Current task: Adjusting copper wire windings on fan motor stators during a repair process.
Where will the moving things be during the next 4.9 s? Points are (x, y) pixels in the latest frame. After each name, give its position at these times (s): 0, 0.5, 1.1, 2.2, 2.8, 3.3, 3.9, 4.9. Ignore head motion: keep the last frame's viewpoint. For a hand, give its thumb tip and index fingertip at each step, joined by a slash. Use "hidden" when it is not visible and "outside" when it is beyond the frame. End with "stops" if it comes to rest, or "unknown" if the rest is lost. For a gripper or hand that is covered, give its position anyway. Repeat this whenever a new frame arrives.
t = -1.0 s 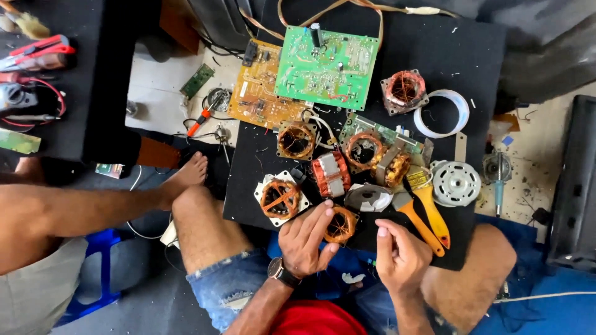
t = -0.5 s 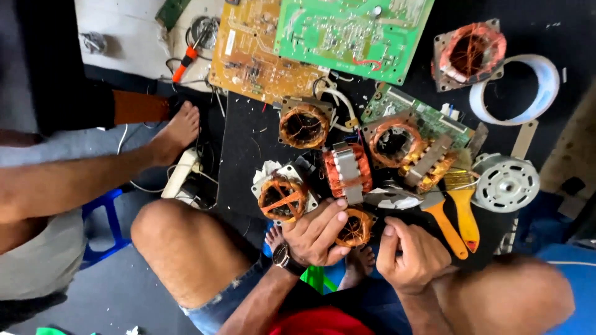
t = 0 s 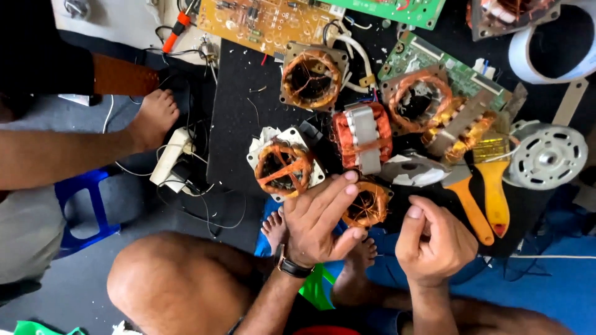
small round stator with copper windings: (365, 205) (366, 226) (373, 221) (383, 179) (377, 173) (358, 210) (356, 237) hidden
left hand: (362, 232)/(356, 186) (363, 237)/(354, 193) (369, 239)/(361, 197) (376, 204)/(375, 156) (373, 179)/(369, 180) (348, 235)/(340, 225) (372, 277)/(349, 240) (393, 327)/(369, 276)
right hand: (422, 205)/(412, 199) (421, 207)/(411, 203) (444, 232)/(429, 230) (366, 187)/(384, 180) (305, 108)/(327, 94) (276, 134)/(304, 107) (339, 190)/(376, 177) (367, 243)/(375, 233)

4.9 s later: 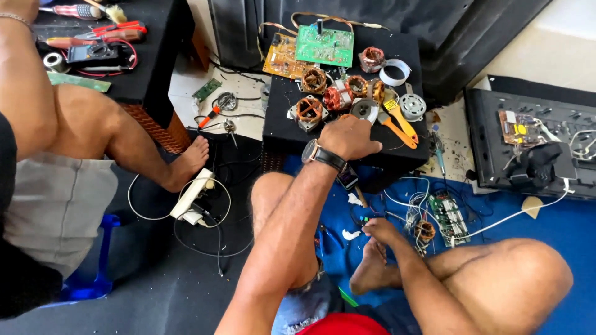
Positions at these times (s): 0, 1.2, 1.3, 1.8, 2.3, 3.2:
left hand: (380, 145)/(362, 142) (358, 142)/(341, 137) (359, 142)/(339, 139) (365, 126)/(348, 118) (364, 99)/(354, 96) (340, 105)/(341, 114)
right hand: (360, 228)/(363, 227) (387, 145)/(393, 156) (383, 140)/(393, 153) (393, 133)/(402, 128) (410, 95)/(406, 88) (437, 51)/(430, 54)

